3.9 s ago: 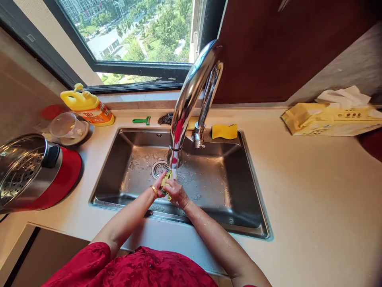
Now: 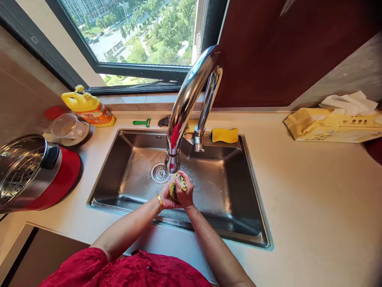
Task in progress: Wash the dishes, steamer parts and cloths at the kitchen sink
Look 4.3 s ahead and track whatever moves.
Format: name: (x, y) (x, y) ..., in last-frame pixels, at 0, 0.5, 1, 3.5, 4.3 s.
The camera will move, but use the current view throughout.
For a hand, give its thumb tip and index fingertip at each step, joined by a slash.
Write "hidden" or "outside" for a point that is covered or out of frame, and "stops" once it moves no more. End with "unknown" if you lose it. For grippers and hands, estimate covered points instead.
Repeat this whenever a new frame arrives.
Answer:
yellow cloth: (177, 187) (178, 178) (174, 186) hidden (169, 208)
left hand: (178, 177)/(184, 184) (173, 185)/(174, 185) (172, 172)/(175, 177) unknown
right hand: (177, 178)/(176, 174) (172, 173)/(172, 179) (176, 174)/(177, 178) (179, 191)/(175, 189) (224, 143)/(227, 137)

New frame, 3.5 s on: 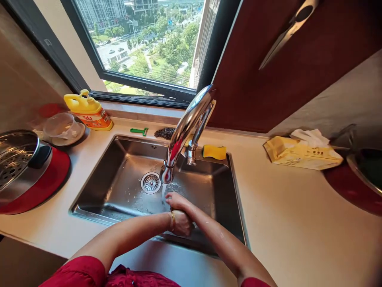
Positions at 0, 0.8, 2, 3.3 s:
yellow cloth: hidden (157, 218) (115, 219) (124, 201)
yellow and green sponge: (214, 152) (218, 156) (170, 234) (186, 133)
right hand: (167, 202)/(164, 199) (213, 159)/(216, 153) (167, 216)/(170, 219) (195, 137)/(193, 137)

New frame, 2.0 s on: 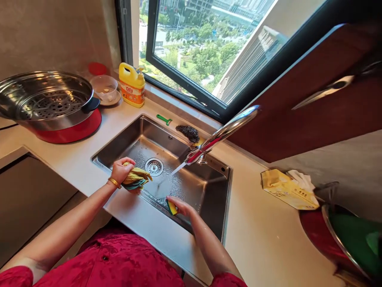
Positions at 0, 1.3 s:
yellow cloth: (135, 179) (141, 170)
yellow and green sponge: (172, 207) (208, 138)
left hand: (133, 165)/(136, 165) (141, 159)/(140, 159)
right hand: (168, 195)/(168, 200) (213, 144)/(211, 143)

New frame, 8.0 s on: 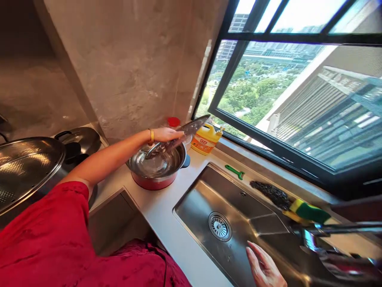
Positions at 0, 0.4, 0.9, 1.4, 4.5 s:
yellow and green sponge: (309, 212) (309, 212) (309, 212) (309, 212) (242, 246)
round perforated steel steamer plate: (179, 136) (243, 255) outside outside (259, 279)
left hand: (186, 138)/(178, 145) (255, 278)/(242, 251) (250, 264)/(253, 255) (241, 241)/(233, 227) (243, 271)/(243, 262)
right hand: (248, 250)/(247, 245) outside outside outside (237, 250)/(232, 239)

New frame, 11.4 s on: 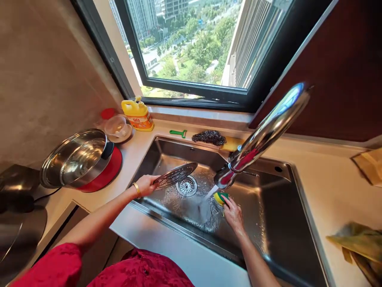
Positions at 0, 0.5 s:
round perforated steel steamer plate: (174, 175) (159, 140)
left hand: (159, 185)/(162, 185) (152, 131)/(151, 131)

